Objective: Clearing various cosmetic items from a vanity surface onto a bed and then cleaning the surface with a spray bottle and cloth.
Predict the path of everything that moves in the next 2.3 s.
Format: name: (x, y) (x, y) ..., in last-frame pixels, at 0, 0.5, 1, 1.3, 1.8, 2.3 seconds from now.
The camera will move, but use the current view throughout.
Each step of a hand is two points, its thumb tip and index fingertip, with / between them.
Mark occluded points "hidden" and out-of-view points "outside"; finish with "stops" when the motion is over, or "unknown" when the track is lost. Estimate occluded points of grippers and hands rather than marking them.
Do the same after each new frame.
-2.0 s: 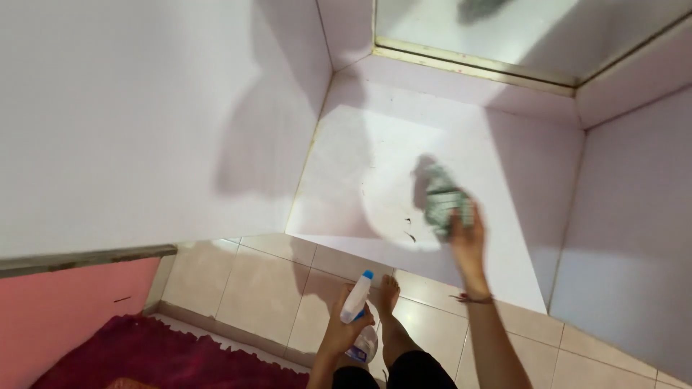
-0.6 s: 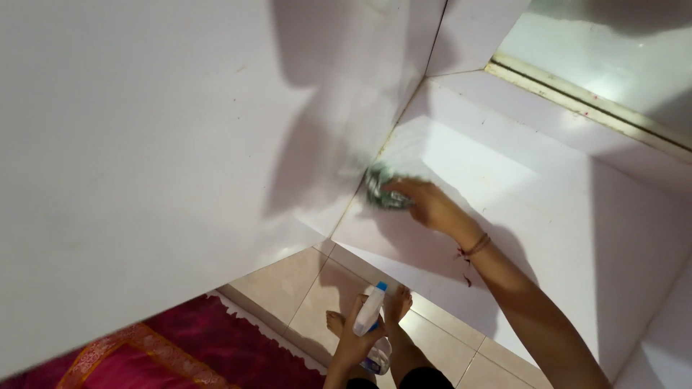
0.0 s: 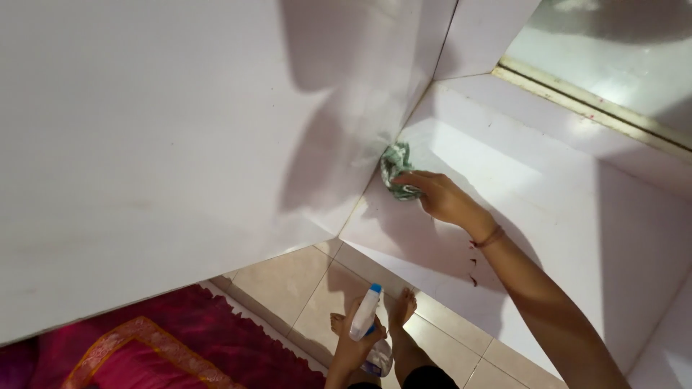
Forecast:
green checked cloth: (399, 172) (412, 177) (634, 242) (540, 166) (460, 191) (431, 190)
cleaner spray bottle with blue nozzle: (371, 335) (373, 318) (373, 321) (370, 322) (370, 325) (371, 328)
left hand: (388, 330)/(377, 299) (387, 311)/(376, 288) (389, 311)/(379, 296) (387, 314)/(378, 292) (384, 319)/(376, 294) (384, 320)/(374, 293)
right hand: (429, 186)/(397, 173) (445, 193)/(420, 174) (591, 247)/(635, 230) (526, 187)/(545, 157) (482, 202)/(464, 173) (440, 212)/(422, 193)

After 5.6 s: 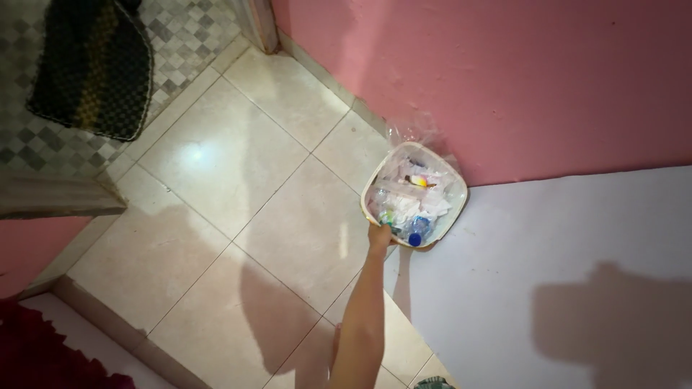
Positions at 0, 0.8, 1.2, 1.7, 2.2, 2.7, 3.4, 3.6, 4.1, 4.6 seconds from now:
small white trash bin: (414, 196) outside outside outside outside outside outside outside outside outside
left hand: (388, 223)/(377, 216) outside outside outside outside outside outside outside outside outside

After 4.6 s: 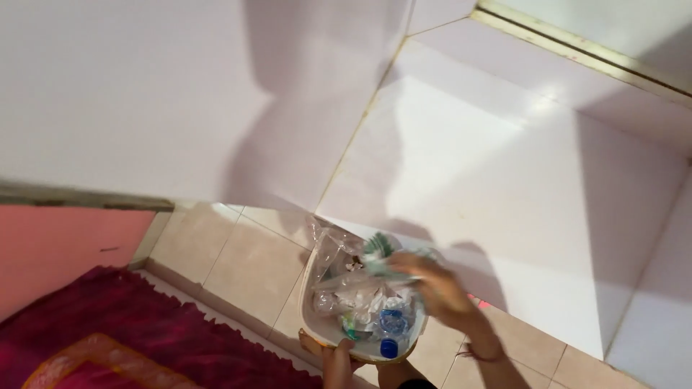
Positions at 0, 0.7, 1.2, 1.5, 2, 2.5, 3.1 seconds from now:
green checked cloth: (389, 257) (597, 220) (509, 140) (599, 147) (374, 169) (472, 214) (332, 324)
small white trash bin: (363, 297) (362, 302) (360, 305) (368, 309) (356, 314) (369, 298) (327, 321)
left hand: (351, 342)/(338, 323) (352, 344)/(342, 334) (352, 354)/(346, 346) (352, 347)/(343, 341) (342, 360)/(329, 352) (348, 346)/(331, 317) (309, 368)/(296, 329)
right hand: (421, 276)/(403, 261) (619, 259)/(629, 251) (542, 153)/(531, 126) (585, 149)/(593, 129) (377, 188)/(368, 169) (460, 243)/(455, 223) (356, 338)/(337, 330)

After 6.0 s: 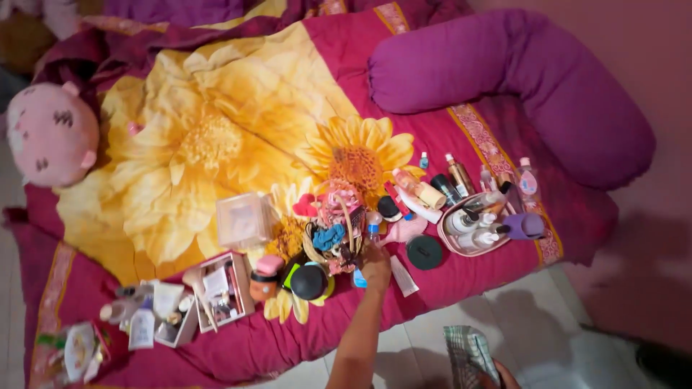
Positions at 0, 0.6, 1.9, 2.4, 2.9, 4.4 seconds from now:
green checked cloth: (469, 357) (578, 296) (576, 208) hidden hidden hidden
cleaner spray bottle with blue nozzle: (368, 254) (515, 281) (551, 181) (551, 181) hidden hidden
white rectangular box: (160, 319) (160, 319) (160, 319) (160, 319) (160, 319) (183, 299)
left hand: (382, 244)/(363, 233) (517, 298)/(511, 279) (483, 284)/(484, 286) (358, 327)/(353, 325) (263, 319)/(265, 318) (157, 351)/(167, 348)
right hand: (479, 373)/(483, 352) (593, 308)/(599, 300) (579, 223)/(575, 230) (420, 303)/(420, 302) (286, 309)/(288, 313) (203, 311)/(215, 296)

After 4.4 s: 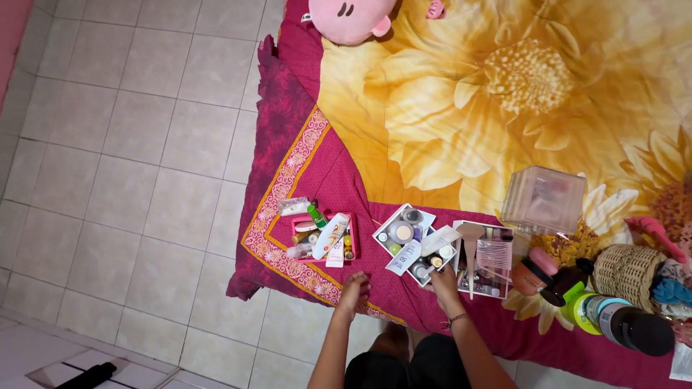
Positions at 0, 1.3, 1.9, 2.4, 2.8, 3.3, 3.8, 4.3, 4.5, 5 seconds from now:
white rectangular box: (417, 246) (405, 270) stops
wide white cream tube: (438, 240) (438, 240) (439, 221) (448, 197) (460, 170) stops
white tube with blue cap: (405, 255) (411, 280) (425, 220) (447, 206) stops
clear toner bottle with beige cap: (401, 232) (385, 280) (384, 278) (399, 280) (380, 266) (383, 213) (405, 198) stops
clear mist bottle with black cap: (412, 216) (412, 216) (412, 216) (412, 216) (372, 250) (363, 208) (377, 207) stops
slim light blue tube: (426, 221) (426, 221) (426, 221) (426, 221) (401, 252) (430, 218) (436, 206) stops
dark dropper bottle: (436, 261) (436, 261) (436, 261) (436, 261) (436, 261) (436, 261) (419, 267) (414, 271) (421, 274) (427, 234)
small yellow bottle with white cap: (446, 252) (446, 252) (446, 252) (446, 252) (446, 252) (446, 252) (440, 258) (435, 263) (433, 265) (437, 223)
small clear bottle with green cap: (394, 247) (394, 247) (394, 247) (394, 247) (394, 247) (394, 247) (398, 278) (400, 288) (400, 289) (388, 264)
left hand: (365, 275)/(365, 272) (390, 293)/(382, 266) (397, 289)/(385, 265) (401, 294)/(404, 265) (397, 282)/(387, 253) (384, 200)/(370, 200) (413, 273)/(396, 258) (402, 310)/(401, 285) (406, 304)/(398, 285) (399, 268)/(393, 276)
right hand: (427, 267)/(434, 255) (405, 297)/(412, 269) (422, 239)/(415, 225) (468, 198)/(469, 192) (407, 248)/(407, 237) (434, 204)/(436, 203) (414, 283)/(428, 254) (413, 281)/(416, 263) (419, 284)/(423, 267) (429, 241)/(438, 223)

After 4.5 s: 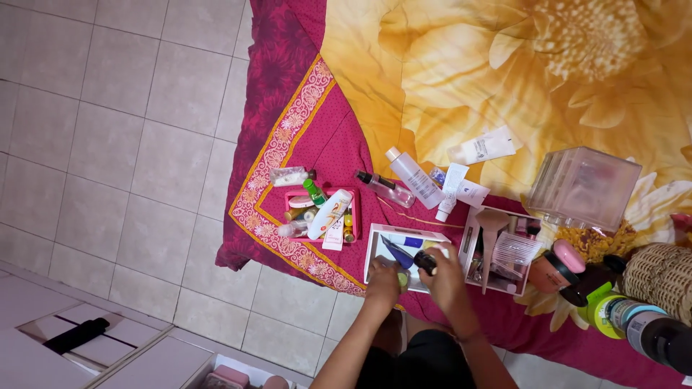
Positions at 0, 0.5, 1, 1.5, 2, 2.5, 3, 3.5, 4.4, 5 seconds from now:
white rectangular box: (409, 259) (409, 259) (409, 259) (409, 259) (409, 259) (406, 260) (426, 290) (424, 310) outside hidden
dark dropper bottle: (425, 261) (435, 218) (432, 217) (432, 217) (432, 217) (432, 217) (432, 217) (432, 217) hidden hidden
small yellow bottle with white cap: (439, 252) (447, 205) (455, 210) (455, 210) (455, 210) (455, 210) (455, 210) (455, 210) hidden hidden
small clear bottle with green cap: (400, 278) (389, 256) (401, 207) (407, 208) (407, 208) (407, 208) (407, 208) (407, 208) hidden hidden
small silver-capped bottle: (428, 276) (428, 276) (428, 271) (457, 228) (464, 238) hidden hidden hidden hidden hidden
dark blue tube: (397, 253) (397, 253) (397, 253) (381, 253) (405, 251) (381, 205) (376, 211) (376, 211) hidden hidden
blue bottle with white cap: (407, 240) (407, 240) (407, 240) (413, 244) (413, 227) (386, 169) (386, 169) (386, 169) hidden hidden
left hand: (403, 288)/(397, 266) (402, 256)/(394, 265) (412, 224)/(396, 203) (399, 264)/(412, 253) (417, 263)/(426, 232) (390, 213)/(378, 187) (377, 275)/(373, 247) (374, 301)/(380, 277) outside unknown
right hand: (421, 269)/(426, 252) (436, 224)/(449, 205) (425, 282)/(423, 266) (457, 235)/(455, 223) (460, 277)/(457, 267) (436, 269)/(438, 260) (468, 296)/(465, 286) (504, 338)/(482, 330) outside outside

